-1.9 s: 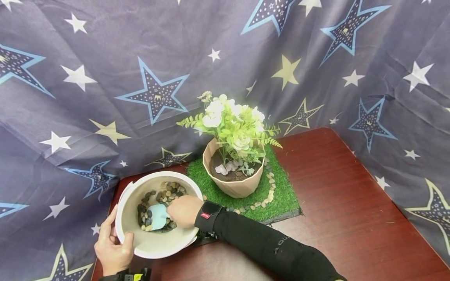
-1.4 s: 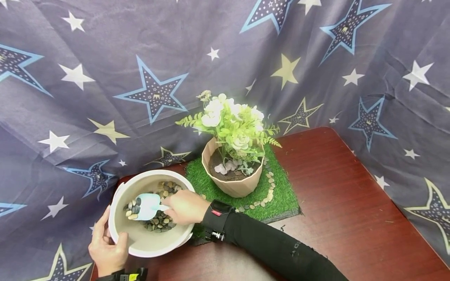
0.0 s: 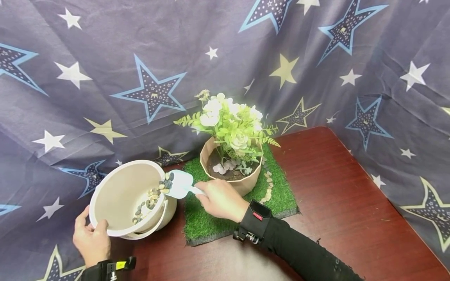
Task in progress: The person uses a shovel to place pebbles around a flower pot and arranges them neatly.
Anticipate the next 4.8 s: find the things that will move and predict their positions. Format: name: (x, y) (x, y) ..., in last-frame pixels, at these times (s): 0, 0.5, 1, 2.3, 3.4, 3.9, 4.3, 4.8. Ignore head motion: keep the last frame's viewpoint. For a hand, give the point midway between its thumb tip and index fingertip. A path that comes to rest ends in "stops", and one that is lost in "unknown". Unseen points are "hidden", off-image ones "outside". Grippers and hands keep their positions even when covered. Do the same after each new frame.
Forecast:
small light blue shovel: (185, 186) (193, 190) (199, 202) (195, 204) (196, 202) (197, 198) stops
scoop of mixed pebbles: (167, 184) (178, 185) (187, 197) (190, 195) (196, 193) (198, 191) (200, 189) (203, 189)
right hand: (189, 194) (197, 200) (199, 211) (192, 214) (191, 212) (191, 208) stops

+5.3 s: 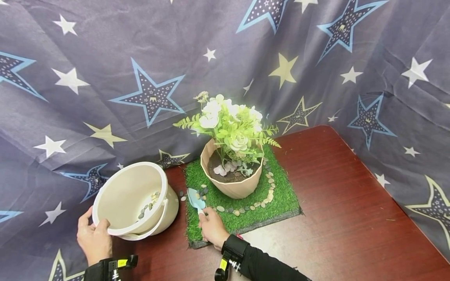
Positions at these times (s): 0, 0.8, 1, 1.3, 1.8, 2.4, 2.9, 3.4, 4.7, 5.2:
cream plastic bucket: (136, 201) (136, 201) (135, 201) (136, 201) (136, 201) (135, 201) (136, 200) (133, 203) (148, 217) (151, 219)
small light blue shovel: (197, 202) (196, 202) (196, 202) (197, 198) (197, 193) (197, 192) (194, 190) (136, 192) (157, 209) (159, 220)
left hand: (94, 213) (94, 214) (94, 214) (94, 213) (94, 213) (94, 213) (94, 213) (94, 217) (104, 228) (109, 227)
right hand: (191, 213) (190, 213) (190, 213) (191, 208) (190, 202) (191, 199) (186, 200) (150, 196) (158, 212) (163, 221)

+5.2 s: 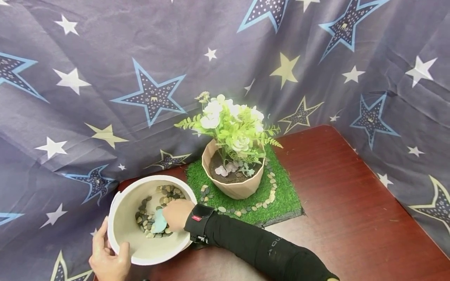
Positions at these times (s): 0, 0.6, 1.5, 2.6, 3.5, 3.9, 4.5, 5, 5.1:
cream plastic bucket: (153, 220) (154, 218) (138, 209) (134, 204) stops
small light blue shovel: (160, 221) (151, 214) (166, 199) (196, 194) (199, 193) stops
scoop of mixed pebbles: hidden (136, 215) (146, 199) (186, 191) (193, 187) (197, 184) (200, 183) (202, 183) (203, 183)
left hand: (110, 228) (109, 225) (97, 223) (92, 222) stops
right hand: (164, 222) (160, 219) (171, 206) (198, 204) (196, 201) (195, 199) stops

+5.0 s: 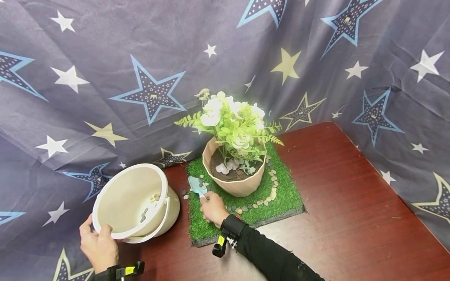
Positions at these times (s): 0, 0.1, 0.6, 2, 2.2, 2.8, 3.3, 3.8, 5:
small light blue shovel: (200, 188) (200, 188) (199, 187) (198, 179) (196, 178) (180, 179) (155, 194) (157, 191) (317, 111)
right hand: (193, 198) (194, 197) (193, 196) (191, 188) (191, 187) (178, 192) (167, 203) (169, 196) (316, 125)

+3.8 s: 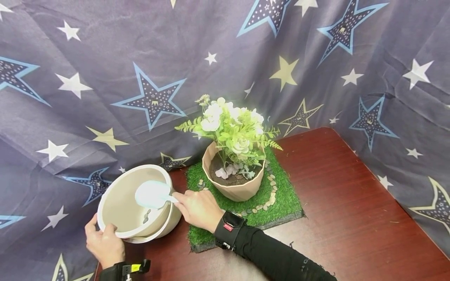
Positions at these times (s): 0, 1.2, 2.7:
small light blue shovel: (157, 195) (314, 117) hidden
right hand: (169, 200) (314, 130) unknown

